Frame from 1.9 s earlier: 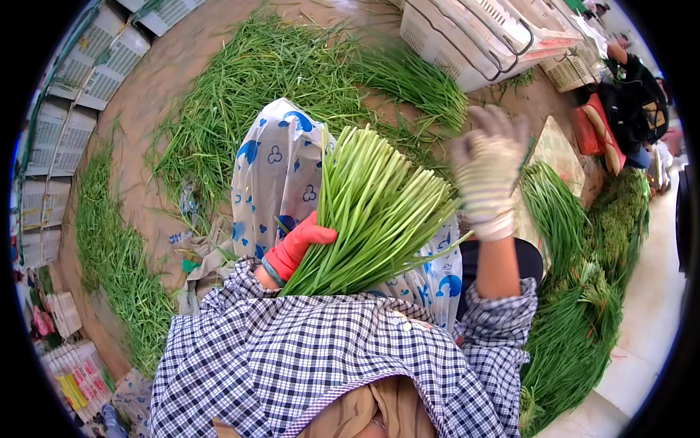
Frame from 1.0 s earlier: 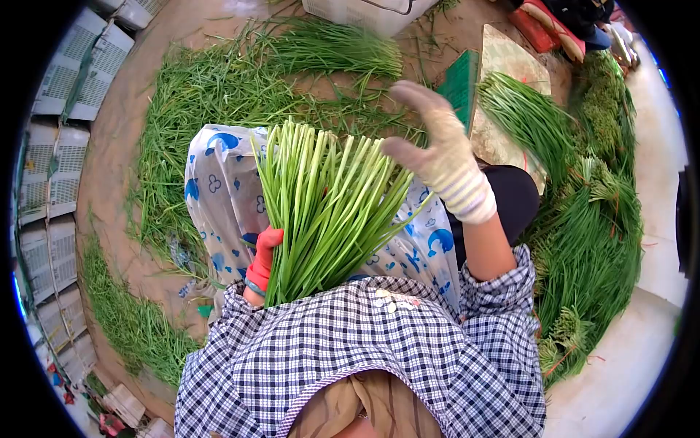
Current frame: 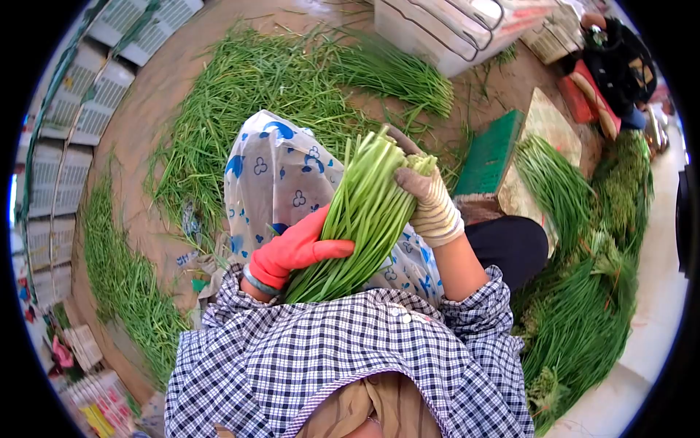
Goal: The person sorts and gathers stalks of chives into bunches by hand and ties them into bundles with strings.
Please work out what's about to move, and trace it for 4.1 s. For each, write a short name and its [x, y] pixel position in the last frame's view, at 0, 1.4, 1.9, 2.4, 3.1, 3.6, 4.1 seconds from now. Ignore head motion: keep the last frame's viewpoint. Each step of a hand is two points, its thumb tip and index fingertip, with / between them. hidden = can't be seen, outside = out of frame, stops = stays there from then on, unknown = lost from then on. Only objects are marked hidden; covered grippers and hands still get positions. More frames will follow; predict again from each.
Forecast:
large bunch of chives: [359, 219] [327, 245] [328, 253] [363, 224] [448, 134] [382, 178] [397, 150]
left hand: [350, 246]/[359, 198] [355, 185]/[356, 163] [328, 208]/[321, 204] [225, 67]/[250, 65] [376, 131]/[417, 105] [273, 87]/[267, 62] [276, 238]/[294, 212]
right hand: [406, 171]/[388, 133] [399, 179]/[398, 160] [399, 183]/[403, 164] [494, 157]/[491, 150] [342, 220]/[334, 205] [297, 318]/[292, 300] [258, 278]/[258, 244]

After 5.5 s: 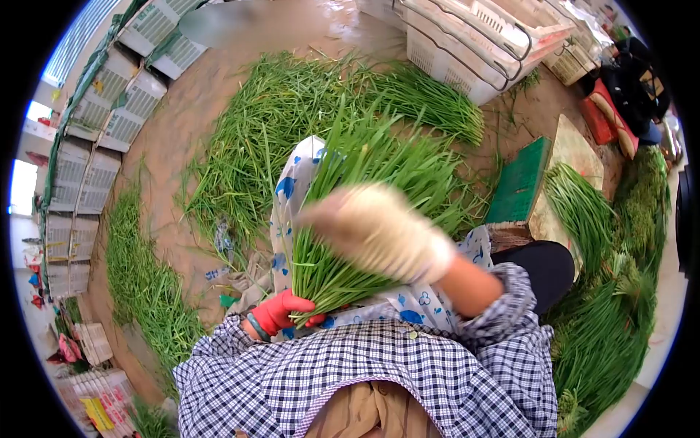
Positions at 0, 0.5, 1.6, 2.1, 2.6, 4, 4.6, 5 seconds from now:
large bunch of chives: [366, 197] [356, 225] [441, 211] [620, 276] [621, 351] [598, 217] [606, 224] [594, 219]
left hand: [311, 304]/[334, 301] [318, 314]/[337, 305] [353, 285]/[357, 288] [621, 183]/[605, 179] [570, 184]/[574, 180] [588, 201]/[576, 188] [571, 220]/[586, 194] [568, 211]/[585, 188]
right hand: [327, 235]/[301, 210] [393, 153]/[385, 147] [340, 275]/[324, 255] [642, 291]/[646, 266] unknown

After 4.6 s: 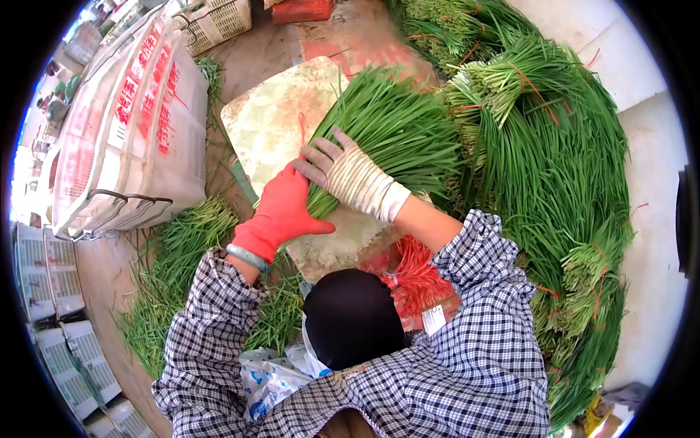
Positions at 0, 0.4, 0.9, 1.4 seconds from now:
large bunch of chives: [377, 134] [356, 155] [357, 161] [350, 160]
red tying string: [385, 217] [385, 217] [367, 228] [368, 233]
left hand: [328, 218]/[310, 160] [318, 206]/[302, 153] [319, 211]/[300, 151] [320, 218]/[300, 154]
right hand: [325, 180]/[299, 159] [388, 201]/[394, 184] [375, 240]/[383, 236] [363, 232]/[351, 217]

